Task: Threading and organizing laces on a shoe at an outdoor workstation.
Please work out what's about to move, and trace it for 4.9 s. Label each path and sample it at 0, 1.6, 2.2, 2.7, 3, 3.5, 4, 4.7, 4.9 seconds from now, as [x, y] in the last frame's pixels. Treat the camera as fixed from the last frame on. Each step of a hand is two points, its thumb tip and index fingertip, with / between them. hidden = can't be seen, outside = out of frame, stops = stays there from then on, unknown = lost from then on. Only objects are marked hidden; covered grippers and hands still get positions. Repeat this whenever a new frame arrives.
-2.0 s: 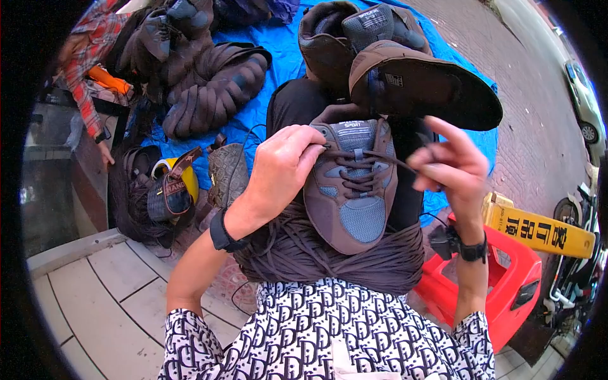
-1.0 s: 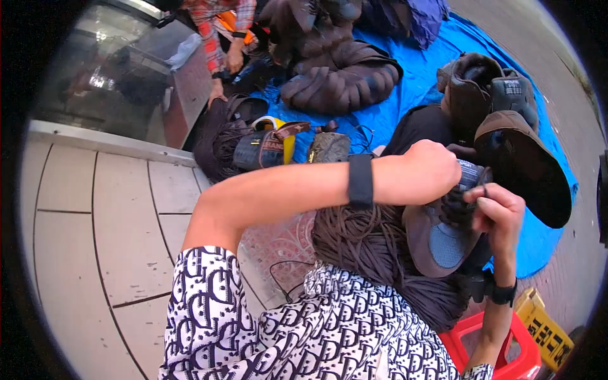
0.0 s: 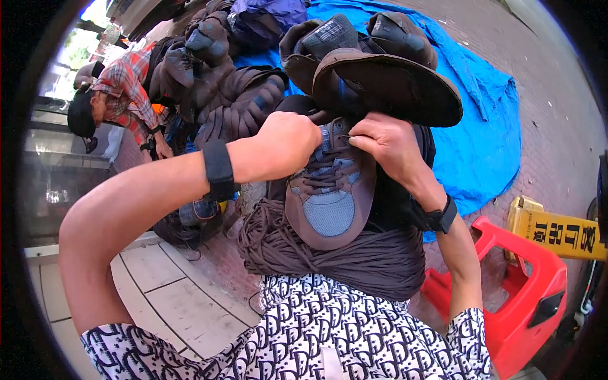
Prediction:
brown and blue shoe upper: [330, 185] [348, 198] [322, 181] [321, 182] [321, 182] [332, 172] [321, 167] [318, 194] [318, 194]
dark brown shoelace: [328, 163] [347, 173] [296, 136] [299, 120] [295, 128] [320, 122] [303, 102] [311, 101] [313, 147]
left hand: [301, 154]/[298, 150] [355, 142]/[354, 139] [297, 48]/[308, 54] [295, 48]/[309, 51] [291, 41]/[298, 45] [344, 242]/[362, 212] [333, 234]/[346, 216] [273, 109]/[294, 110] [322, 151]/[338, 114]
right hand: [354, 139]/[356, 137] [374, 147]/[363, 120] [344, 129]/[327, 92] [308, 104]/[301, 110] [291, 111]/[287, 113] [311, 47]/[307, 56] outside [351, 91]/[357, 97] [314, 170]/[315, 161]

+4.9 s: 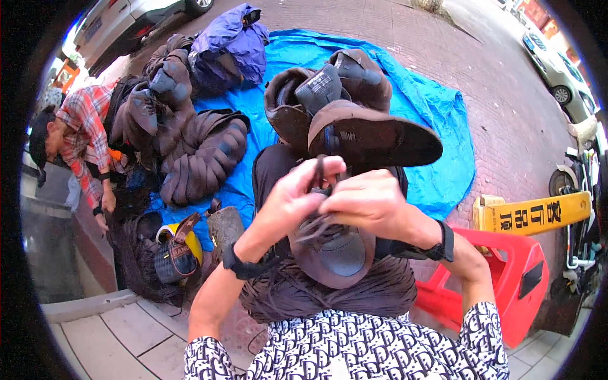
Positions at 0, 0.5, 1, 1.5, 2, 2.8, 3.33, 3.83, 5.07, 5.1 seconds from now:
brown and blue shoe upper: [333, 242] [333, 242] [333, 242] [333, 242] [333, 242] [333, 242] [333, 242] [333, 242] [340, 88] [341, 88]
dark brown shoelace: [321, 195] [332, 194] [337, 195] [348, 190] [324, 213] [321, 191] [321, 216] [335, 189] hidden hidden
left hand: [328, 197]/[337, 161] [329, 185]/[333, 180] [338, 186]/[333, 181] [340, 190]/[337, 182] [313, 198]/[316, 185] [316, 186]/[314, 188] [304, 174]/[318, 170] [320, 167]/[325, 170] [323, 44]/[318, 38] [323, 46]/[316, 37]
right hand: [327, 217]/[330, 208] [339, 192]/[321, 162] [329, 190]/[329, 164] [339, 186]/[335, 164] [329, 181]/[324, 170] [320, 180]/[318, 173] [313, 193]/[307, 172] [348, 162]/[331, 128] [342, 199]/[345, 158] [342, 188]/[347, 150]

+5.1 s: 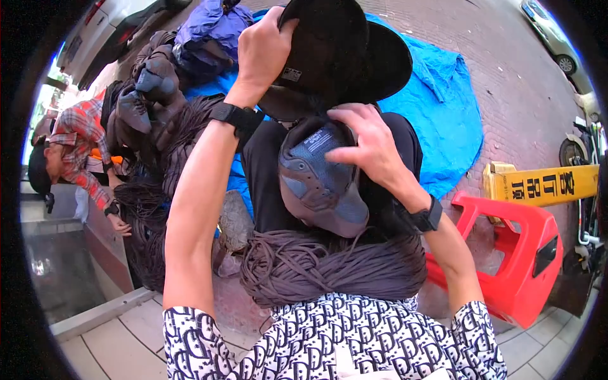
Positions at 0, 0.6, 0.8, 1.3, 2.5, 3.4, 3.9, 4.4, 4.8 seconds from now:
brown and blue shoe upper: [318, 55] [329, 72] [348, 114] [310, 28] [316, 38] [326, 114] stops
brown and blue shoe upper: [321, 179] [321, 179] [321, 179] [321, 179] [261, 118] [302, 178] stops
brown and blue shoe upper: [388, 59] [388, 59] [388, 59] [355, 27] hidden hidden hidden [330, 85] [330, 85]
dark brown shoelace: hidden hidden hidden hidden hidden hidden hidden [464, 192] [484, 175]
left hand: [291, 15]/[282, 8] [302, 74]/[300, 53] [294, 111]/[308, 93] [274, 22]/[272, 17] [243, 122]/[253, 99] [288, 258]/[292, 247] [326, 285]/[331, 270] [357, 291]/[355, 281] [245, 284]/[285, 252]
right hand: [331, 161]/[333, 120] [355, 131]/[353, 121] [366, 98]/[369, 86] [335, 58]/[335, 40] [314, 81]/[303, 77] [380, 228]/[369, 216] [374, 256]/[377, 249] [525, 118]/[519, 104] [509, 133]/[507, 132]

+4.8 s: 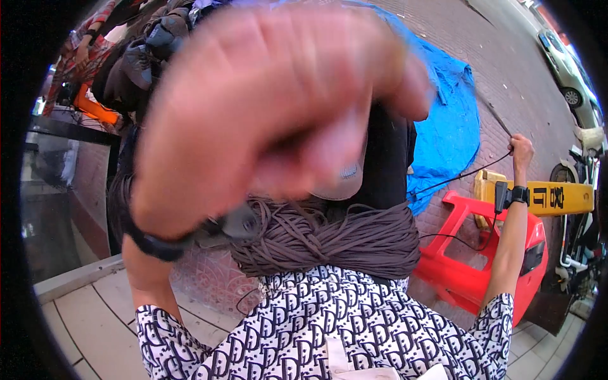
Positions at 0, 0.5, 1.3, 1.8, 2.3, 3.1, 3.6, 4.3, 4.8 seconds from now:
brown and blue shoe upper: [344, 171] [344, 171] [344, 171] [315, 102] [304, 112] [293, 121] [288, 129] stops
dark brown shoelace: [494, 157] [361, 178] [348, 152] [340, 137] [331, 148] [329, 152] [324, 161] stops
left hand: [390, 61]/[378, 108] [355, 185]/[356, 192] [346, 175]/[335, 200] [332, 199]/[343, 168] [320, 209]/[335, 184] [317, 212]/[333, 191] [309, 219]/[322, 202] stops
right hand: [512, 137]/[510, 136] [365, 188]/[357, 159] [336, 192]/[330, 156] [347, 145]/[352, 138] [344, 151]/[345, 148] [340, 153]/[340, 145] [334, 163]/[334, 156] stops

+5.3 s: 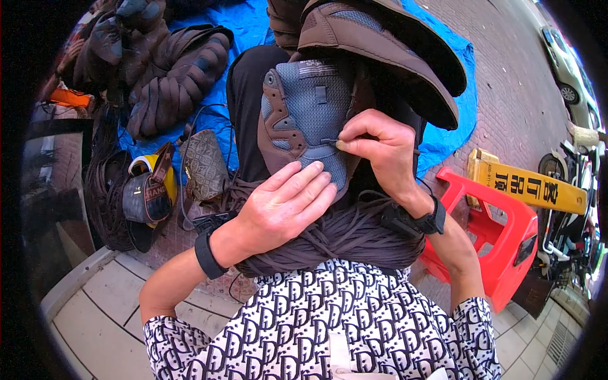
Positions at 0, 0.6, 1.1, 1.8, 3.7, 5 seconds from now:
brown and blue shoe upper: [310, 128] [310, 128] [310, 127] [310, 127] [314, 122] [298, 120]
dark brown shoelace: [331, 142] [332, 140] [331, 139] [330, 140] [335, 135] [323, 115]
right hand: [343, 145]/[345, 137] [345, 140]/[345, 135] [345, 139]/[347, 135] [342, 142]/[343, 135] [355, 132]/[348, 127] [335, 122]/[326, 108]

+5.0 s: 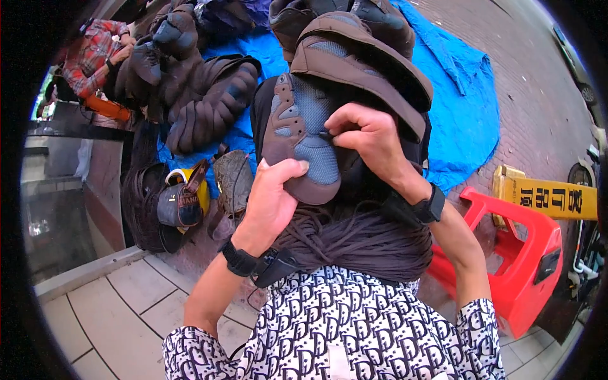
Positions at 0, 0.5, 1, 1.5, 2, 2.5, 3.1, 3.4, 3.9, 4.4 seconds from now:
brown and blue shoe upper: [304, 141] [315, 143] [319, 140] [319, 139] [321, 143] [317, 142] [319, 144] stops
dark brown shoelace: [327, 135] [337, 136] [336, 136] [334, 132] [341, 140] [338, 140] [332, 140] [331, 142] [317, 152] [312, 148]
left hand: [303, 161]/[306, 136] [306, 172]/[314, 138] [312, 174]/[319, 136] [312, 175]/[321, 138] [312, 178]/[323, 141] [309, 176]/[320, 139] [312, 180]/[321, 142] [312, 181]/[322, 143] stops
right hand: [338, 141]/[329, 128] [347, 142]/[343, 127] [349, 138]/[341, 124] [347, 138]/[340, 124] [356, 143]/[351, 132] [352, 142]/[348, 134] [345, 144]/[336, 129] [344, 138]/[329, 123] [332, 153]/[319, 137] [322, 137]/[305, 130]

